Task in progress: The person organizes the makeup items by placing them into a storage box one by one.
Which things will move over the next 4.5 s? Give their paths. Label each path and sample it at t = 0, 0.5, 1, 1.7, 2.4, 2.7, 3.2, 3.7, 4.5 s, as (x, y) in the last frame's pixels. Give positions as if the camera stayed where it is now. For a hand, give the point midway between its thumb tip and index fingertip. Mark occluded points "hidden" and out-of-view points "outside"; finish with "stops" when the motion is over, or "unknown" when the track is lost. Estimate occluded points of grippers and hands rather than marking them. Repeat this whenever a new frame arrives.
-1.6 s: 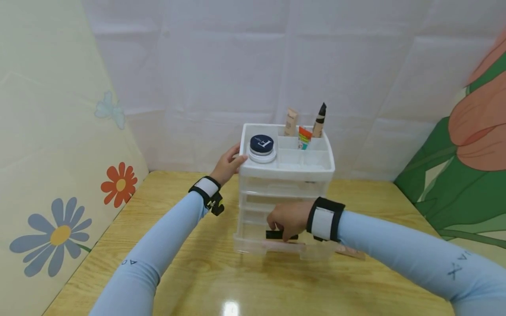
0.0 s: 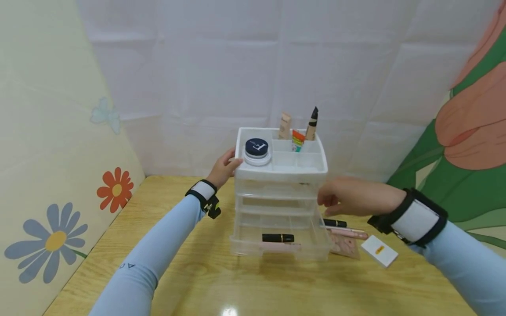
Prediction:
black lipstick with gold band: (334, 223) (334, 223) (334, 223) (334, 223) (333, 221) (333, 221) (331, 215) (338, 206) (342, 201)
right hand: (331, 213) (342, 208) (341, 212) (340, 219) (339, 221) (338, 221) (336, 218) (345, 208) (348, 207)

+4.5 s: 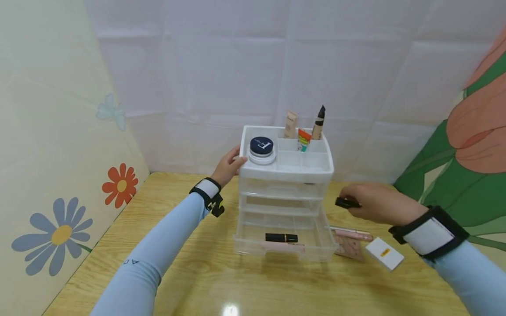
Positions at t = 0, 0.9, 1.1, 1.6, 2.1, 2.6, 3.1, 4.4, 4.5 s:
black lipstick with gold band: (349, 204) (292, 212) (285, 215) (283, 222) (281, 226) stops
right hand: (354, 209) (296, 216) (291, 219) (286, 226) (283, 231) (284, 232) (284, 230) (327, 212) (332, 211)

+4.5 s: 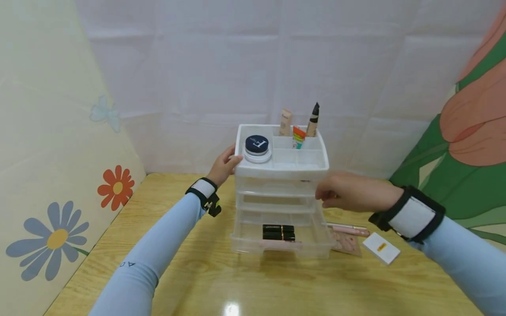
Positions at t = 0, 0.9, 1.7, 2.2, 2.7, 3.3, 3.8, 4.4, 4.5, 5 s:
thin silver makeup pencil: (347, 226) (347, 226) (347, 226) (344, 224) (343, 222) (342, 215) (355, 203) (346, 197) (340, 198) (300, 201)
right hand: (328, 207) (350, 215) (350, 224) (348, 224) (344, 224) (348, 217) (363, 204) (352, 199) (345, 199) (305, 205)

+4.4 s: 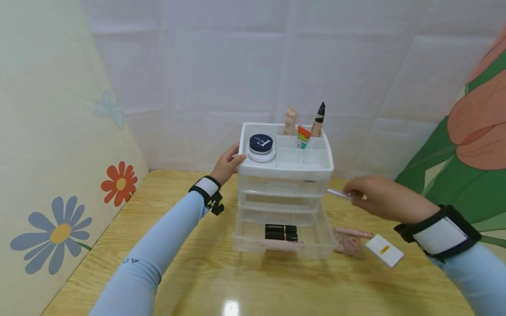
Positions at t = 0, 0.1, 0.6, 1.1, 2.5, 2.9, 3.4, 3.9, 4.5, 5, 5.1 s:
thin silver makeup pencil: (351, 198) (345, 200) (305, 202) (288, 212) (283, 219) (283, 219) (283, 220) stops
right hand: (357, 200) (349, 201) (309, 206) (294, 216) (287, 222) (288, 221) (287, 221) (294, 217) (338, 206) (359, 219) (361, 221)

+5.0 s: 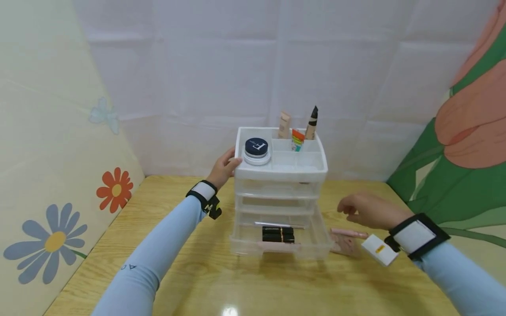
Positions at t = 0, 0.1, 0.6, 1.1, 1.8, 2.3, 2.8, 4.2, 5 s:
pink mascara tube: (349, 233) (349, 233) (349, 233) (348, 232) (346, 231) (347, 229) (348, 216) (300, 204) (279, 212)
right hand: (353, 219) (355, 220) (360, 231) (358, 233) (353, 233) (352, 231) (354, 218) (308, 208) (283, 215)

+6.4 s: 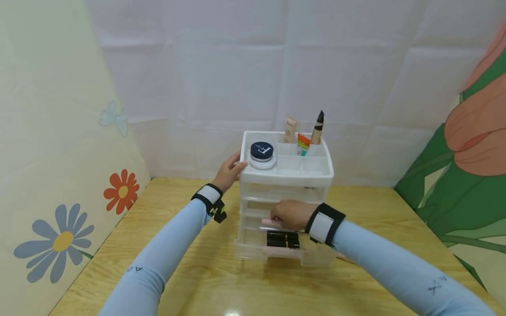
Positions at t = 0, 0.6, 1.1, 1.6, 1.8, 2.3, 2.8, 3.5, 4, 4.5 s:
clear plastic drawer with pink handle: (285, 246) (285, 246) (285, 246) (285, 246) (285, 246) (285, 246) (285, 244) (285, 245) (285, 243) (285, 233)
right hand: (286, 226) (288, 226) (297, 232) (300, 244) (299, 247) (299, 254) (299, 255) (300, 254) (299, 250) (299, 239)

